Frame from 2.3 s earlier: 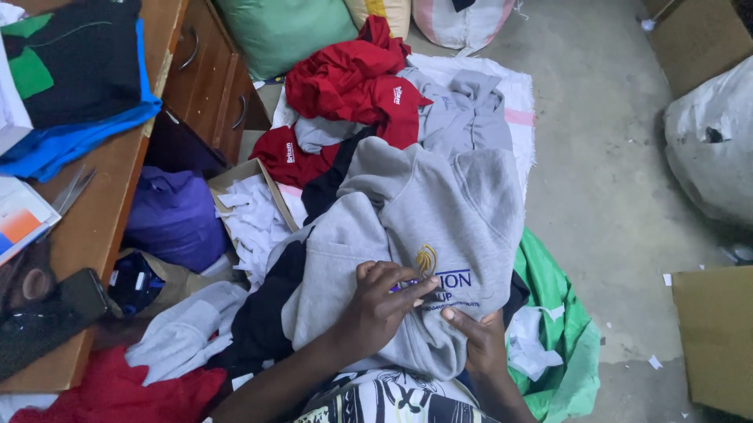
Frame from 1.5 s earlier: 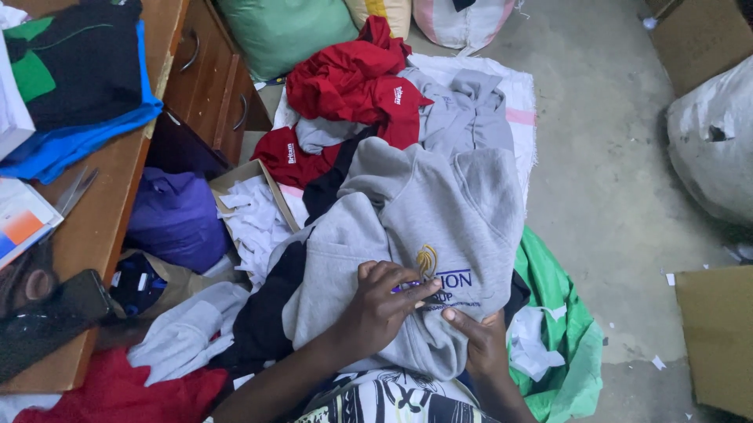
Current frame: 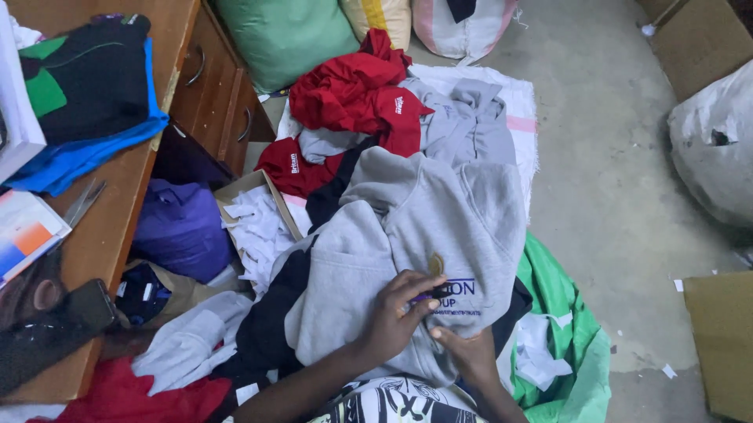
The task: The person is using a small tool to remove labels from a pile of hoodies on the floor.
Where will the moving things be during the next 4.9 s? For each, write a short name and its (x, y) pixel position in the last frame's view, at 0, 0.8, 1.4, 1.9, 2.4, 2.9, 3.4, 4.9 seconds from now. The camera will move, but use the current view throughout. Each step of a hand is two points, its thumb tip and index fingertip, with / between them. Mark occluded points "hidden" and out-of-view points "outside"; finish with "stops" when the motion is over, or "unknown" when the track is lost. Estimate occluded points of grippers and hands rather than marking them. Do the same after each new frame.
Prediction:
small purple thread snips: (426, 296) (428, 285) stops
left hand: (431, 306)/(445, 279) (433, 306)/(448, 291) (435, 309)/(449, 293) (434, 303)/(446, 296) (433, 298)/(448, 292) (438, 299)/(451, 283) (436, 300)/(453, 288) (437, 291)/(441, 267)
right hand: (440, 332)/(450, 300) (462, 320)/(470, 285) (461, 320)/(462, 292) (458, 318)/(463, 283) (457, 315)/(454, 288) (457, 318)/(471, 281) (457, 320)/(474, 283) (458, 318)/(460, 290)

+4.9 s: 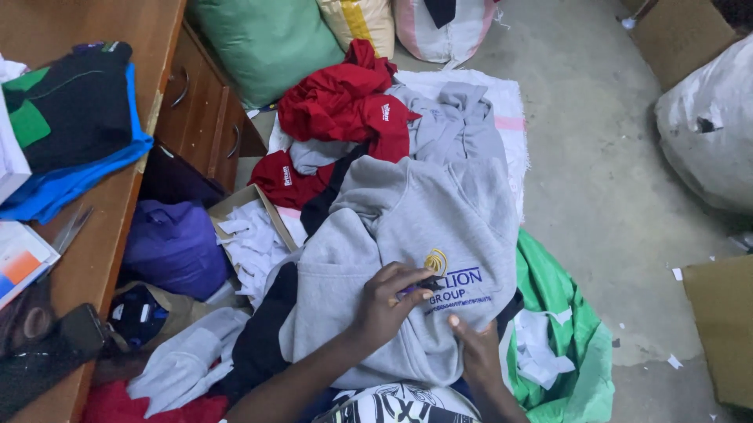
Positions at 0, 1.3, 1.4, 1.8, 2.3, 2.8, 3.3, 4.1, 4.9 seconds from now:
small purple thread snips: (419, 286) (420, 309) (420, 306) (422, 306) (416, 292) (417, 288) (416, 288) (409, 283) (404, 292)
left hand: (428, 295)/(431, 271) (427, 319)/(428, 300) (426, 319)/(425, 298) (426, 319)/(426, 297) (420, 313)/(435, 295) (419, 309)/(437, 297) (425, 308)/(436, 295) (416, 303)/(428, 284) (409, 313)/(425, 297)
right hand: (452, 321)/(454, 293) (460, 320)/(455, 285) (460, 319)/(454, 285) (461, 319)/(451, 297) (460, 325)/(454, 297) (459, 323)/(459, 287) (458, 324)/(451, 294) (480, 324)/(462, 293) (485, 316)/(464, 294)

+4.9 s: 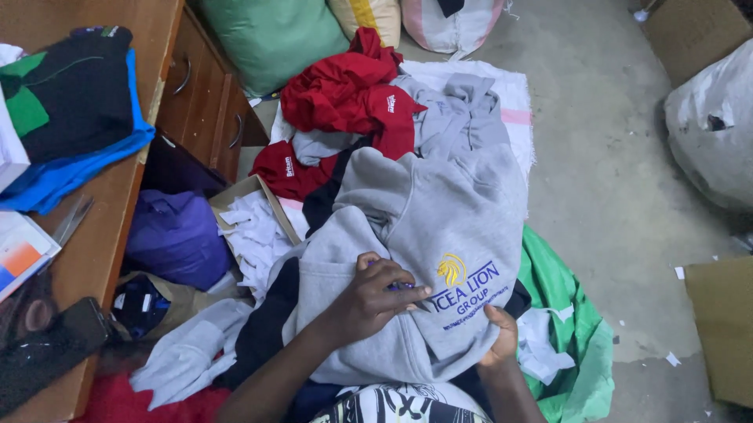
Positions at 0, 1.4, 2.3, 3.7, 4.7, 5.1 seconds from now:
right hand: (488, 313)/(466, 290) (452, 314)/(455, 282) (450, 320)/(451, 291) (463, 311)/(451, 304) stops

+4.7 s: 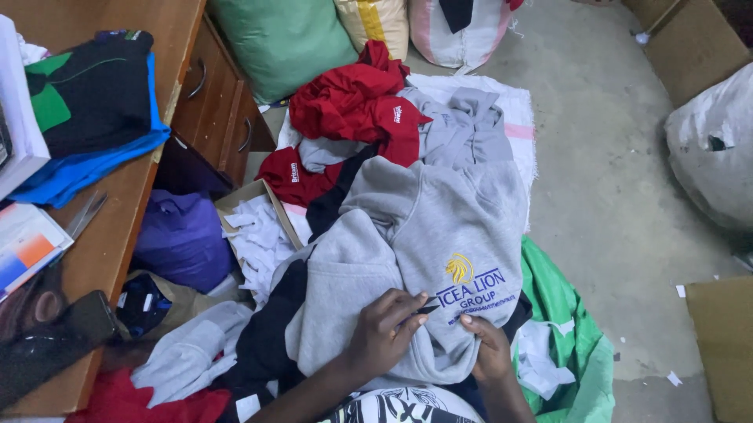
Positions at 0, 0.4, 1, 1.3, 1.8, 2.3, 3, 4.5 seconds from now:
small purple thread snips: (421, 305) (421, 307) (424, 306) (423, 306) (423, 306) (422, 306) (421, 306) (427, 283)
left hand: (424, 320)/(427, 296) (425, 319)/(427, 296) (426, 318)/(430, 295) (423, 318)/(425, 296) (424, 318)/(427, 297) (424, 319)/(426, 296) (423, 320)/(425, 297) (425, 299)/(442, 290)
right hand: (469, 323)/(457, 317) (469, 323)/(456, 316) (465, 322)/(452, 313) (466, 322)/(450, 314) (467, 323)/(452, 314) (466, 324)/(453, 314) (466, 324)/(451, 315) (456, 343)/(454, 323)

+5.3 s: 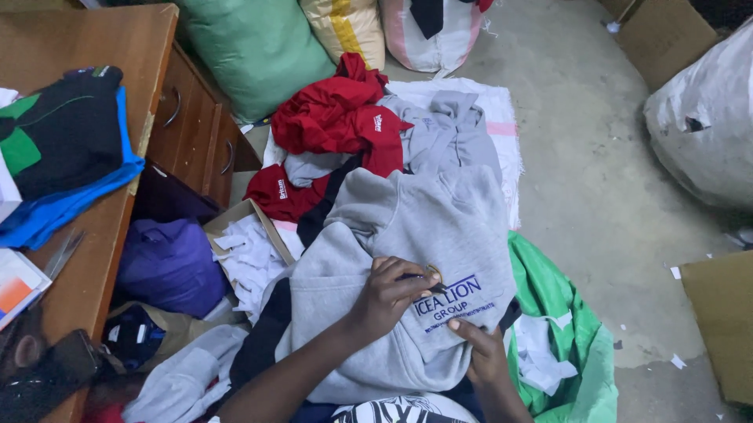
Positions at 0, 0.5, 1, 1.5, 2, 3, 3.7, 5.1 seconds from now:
left hand: (425, 293)/(437, 281) (423, 304)/(434, 288) (423, 309)/(438, 293) (426, 304)/(438, 292) (427, 308)/(439, 290) (430, 308)/(445, 293) (428, 306)/(440, 290) (425, 300)/(444, 288)
right hand: (455, 330)/(448, 304) (456, 328)/(451, 305) (454, 327)/(450, 300) (451, 328)/(449, 296) (479, 316)/(470, 293) (463, 321)/(465, 293) (459, 322)/(468, 284) (454, 327)/(462, 290)

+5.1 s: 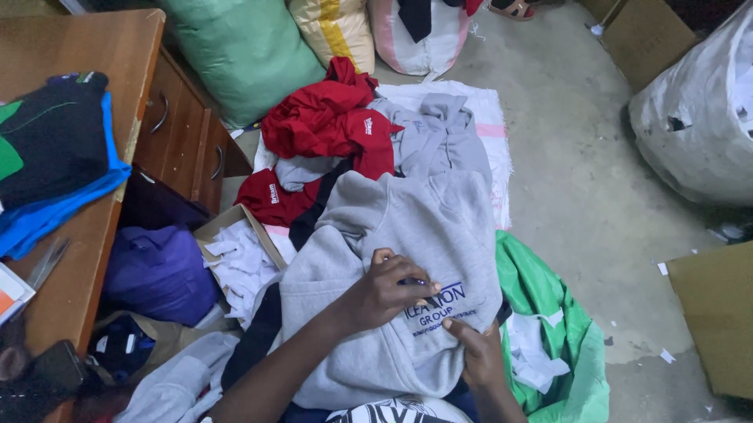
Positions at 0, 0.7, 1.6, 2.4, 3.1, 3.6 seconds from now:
left hand: (418, 303)/(436, 290) (423, 298)/(433, 293) (427, 296)/(445, 279) (429, 295)/(446, 281) (428, 293)/(438, 286) (432, 288)/(443, 281)
right hand: (448, 329)/(456, 292) (448, 328)/(452, 297) (456, 317)/(454, 296) (456, 319)/(448, 298) (449, 322)/(443, 299) (450, 321)/(442, 298)

